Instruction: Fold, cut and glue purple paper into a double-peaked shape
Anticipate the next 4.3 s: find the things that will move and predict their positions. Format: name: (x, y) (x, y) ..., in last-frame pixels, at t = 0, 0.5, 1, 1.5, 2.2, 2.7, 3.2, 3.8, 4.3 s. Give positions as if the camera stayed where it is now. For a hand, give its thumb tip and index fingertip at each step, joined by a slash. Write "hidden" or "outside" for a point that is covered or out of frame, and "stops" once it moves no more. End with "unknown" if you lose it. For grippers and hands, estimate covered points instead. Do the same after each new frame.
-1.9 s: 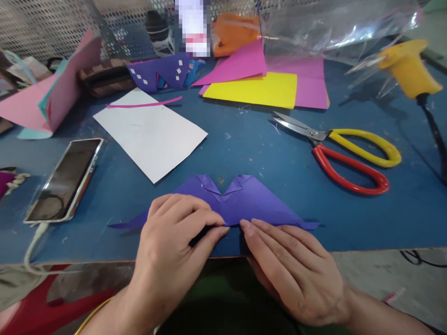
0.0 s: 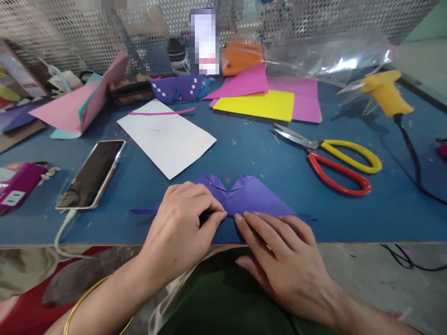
left hand: (222, 206)/(221, 217) (216, 207)/(218, 214) (214, 205)/(209, 216) (210, 205)/(208, 217) (198, 210)/(202, 215) (201, 204)/(199, 214) (203, 206)/(196, 216) (198, 204)/(195, 215) (191, 206)/(188, 213)
right hand: (241, 253)/(235, 220) (230, 252)/(228, 220) (230, 246)/(227, 218) (220, 251)/(217, 221) (219, 244)/(214, 221) (218, 244)/(213, 220) (215, 243)/(212, 217) (205, 247)/(205, 218) (207, 246)/(205, 219)

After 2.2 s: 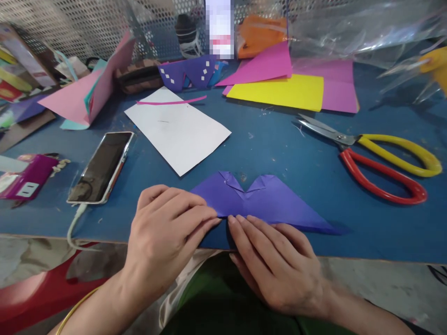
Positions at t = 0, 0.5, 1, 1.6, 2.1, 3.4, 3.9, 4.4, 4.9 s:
left hand: (212, 212)/(216, 217) (215, 205)/(212, 215) (216, 206)/(209, 217) (212, 205)/(207, 216) (204, 207)/(201, 214) (205, 205)/(195, 213) (189, 202)/(188, 207) (192, 203)/(189, 213) (193, 203)/(185, 213)
right hand: (234, 249)/(229, 224) (233, 249)/(228, 223) (230, 249)/(227, 220) (219, 252)/(219, 221) (220, 250)/(219, 222) (214, 256)/(211, 221) (206, 251)/(207, 220) stops

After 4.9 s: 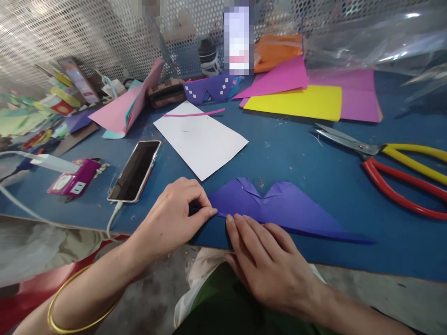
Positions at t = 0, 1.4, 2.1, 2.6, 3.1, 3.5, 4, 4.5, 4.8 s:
left hand: (214, 205)/(206, 214) (205, 205)/(198, 215) (205, 206)/(196, 213) (198, 204)/(194, 212) (195, 207)/(188, 216) (198, 207)/(185, 214) (183, 209)/(182, 215) (187, 241)/(197, 214) (197, 242)/(201, 215)
right hand: (228, 251)/(226, 221) (212, 251)/(214, 219) (211, 250)/(210, 216) (206, 247)/(206, 215) (208, 249)/(207, 216) (209, 247)/(207, 215) (202, 252)/(201, 212) (206, 249)/(203, 213) (223, 247)/(217, 216)

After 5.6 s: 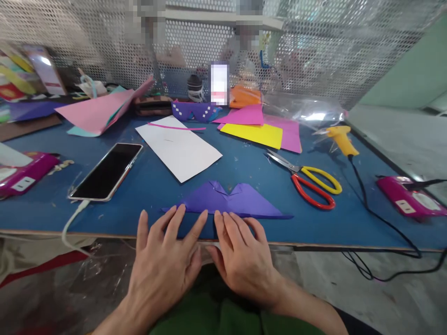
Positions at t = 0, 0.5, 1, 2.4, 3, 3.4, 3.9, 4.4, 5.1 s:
left hand: (193, 241)/(203, 213) (194, 241)/(202, 212) (234, 250)/(242, 214) (243, 247)/(243, 215) (229, 244)/(227, 215) (222, 245)/(211, 214) (189, 235)/(180, 208) (188, 245)/(171, 208) (223, 248)/(218, 218)
right hand: (212, 244)/(215, 214) (264, 234)/(264, 213) (263, 236)/(265, 212) (249, 252)/(250, 218) (231, 245)/(229, 220) (233, 242)/(231, 214) (233, 243)/(231, 218) (233, 242)/(231, 215) (231, 239)/(231, 216)

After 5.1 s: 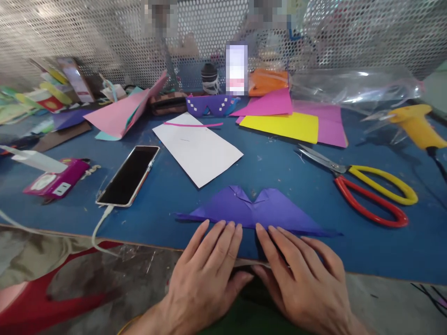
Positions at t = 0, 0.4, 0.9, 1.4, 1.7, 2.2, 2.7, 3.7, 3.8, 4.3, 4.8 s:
left hand: (250, 268)/(242, 230) (234, 257)/(236, 227) (205, 248)/(212, 218) (192, 250)/(188, 212) (238, 266)/(246, 235) (245, 257)/(248, 228) (256, 255)/(257, 227) (257, 234)/(258, 223) (256, 233)/(258, 224) (251, 232)/(257, 227) (257, 211)/(255, 221)
right hand: (259, 258)/(257, 229) (246, 257)/(243, 231) (245, 258)/(241, 230) (245, 257)/(240, 228) (249, 259)/(240, 232) (308, 256)/(300, 229) (329, 245)/(320, 230) (301, 230)/(286, 234) (301, 230)/(284, 228) (291, 223)/(274, 225) (284, 213)/(276, 224)

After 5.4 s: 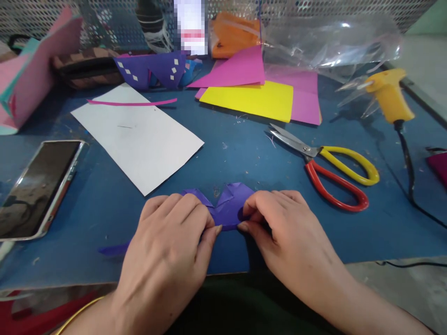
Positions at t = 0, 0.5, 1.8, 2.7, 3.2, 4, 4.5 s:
left hand: (215, 220)/(210, 236) (230, 218)/(227, 231) (255, 256)/(255, 224) (253, 257)/(266, 221) (255, 256)/(267, 219) (222, 222)/(220, 230) (222, 221)/(220, 230)
right hand: (249, 217)/(248, 222) (255, 218)/(256, 223) (270, 211)/(279, 210) (278, 207)/(285, 207) (280, 250)/(271, 226) (254, 261)/(252, 219) (230, 270)/(233, 226)

